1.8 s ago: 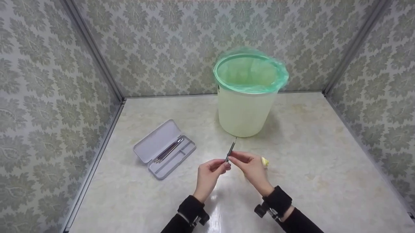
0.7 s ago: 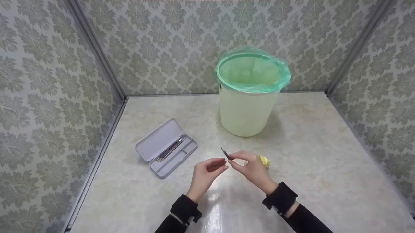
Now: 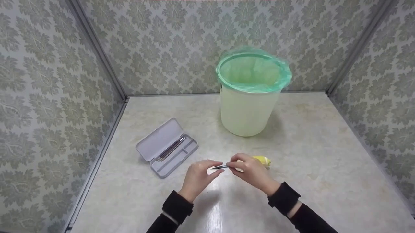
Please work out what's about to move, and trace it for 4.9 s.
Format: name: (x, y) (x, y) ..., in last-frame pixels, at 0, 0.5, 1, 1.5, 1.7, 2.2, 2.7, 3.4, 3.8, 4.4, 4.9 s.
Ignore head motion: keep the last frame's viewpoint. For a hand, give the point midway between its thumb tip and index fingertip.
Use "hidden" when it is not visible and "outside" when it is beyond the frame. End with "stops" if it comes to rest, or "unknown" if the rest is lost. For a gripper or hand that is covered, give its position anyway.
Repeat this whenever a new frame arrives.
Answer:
dark pencil: (222, 167) (219, 167) (213, 166) (198, 166) (193, 164) (184, 153) (178, 151) (171, 152) stops
left hand: (219, 165) (216, 166) (207, 167) (192, 167) (187, 165) (165, 165) (157, 170) (157, 172) stops
right hand: (226, 165) (222, 164) (220, 161) (204, 160) (198, 157) (188, 147) (183, 145) (179, 145) stops

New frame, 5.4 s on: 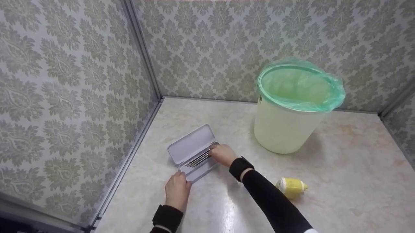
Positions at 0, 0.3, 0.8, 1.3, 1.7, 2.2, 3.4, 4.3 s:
left hand: (184, 179) (185, 179) (187, 176) (213, 173) (236, 176) (242, 180) (284, 197) (282, 193)
right hand: (211, 154) (214, 155) (232, 157) (263, 170) (287, 183) (290, 184) (287, 188) (290, 193)

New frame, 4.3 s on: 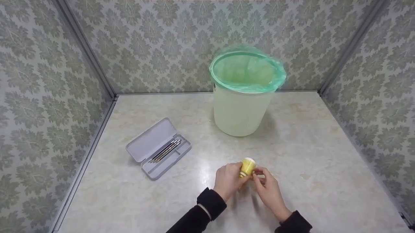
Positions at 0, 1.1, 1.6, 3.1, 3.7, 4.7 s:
yellow and white pencil sharpener: (247, 168) (216, 170) (213, 172) (217, 170) stops
left hand: (242, 172) (210, 168) (206, 167) (213, 172) stops
right hand: (249, 170) (237, 171) (224, 171) (215, 173) stops

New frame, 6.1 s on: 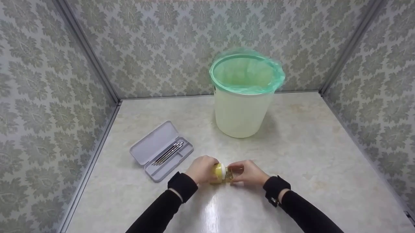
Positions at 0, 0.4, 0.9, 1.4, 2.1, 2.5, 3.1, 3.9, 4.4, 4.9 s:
clear yellow shavings drawer: (228, 175) (230, 174) (236, 174) (255, 155) (281, 108) (286, 84) (278, 68) (270, 74) (267, 74) (262, 74)
right hand: (225, 174) (228, 175) (237, 172) (256, 155) (283, 108) (288, 86) (280, 68) (270, 74) (267, 72) (260, 69)

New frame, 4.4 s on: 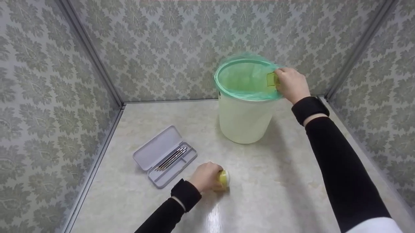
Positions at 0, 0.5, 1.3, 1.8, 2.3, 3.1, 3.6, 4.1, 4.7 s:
right hand: (273, 78) (266, 75) (257, 75) (259, 74) (261, 70) (263, 76) (266, 74) (270, 76) (275, 77)

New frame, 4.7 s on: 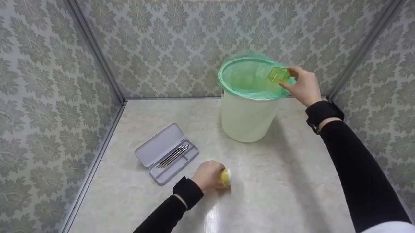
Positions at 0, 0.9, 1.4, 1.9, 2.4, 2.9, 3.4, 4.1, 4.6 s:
clear yellow shavings drawer: (279, 76) (284, 90) (280, 114) (267, 147) (254, 170) (242, 180) (237, 181) stops
right hand: (279, 76) (286, 91) (282, 115) (270, 146) (256, 168) (244, 179) (237, 179) (235, 179) (232, 180)

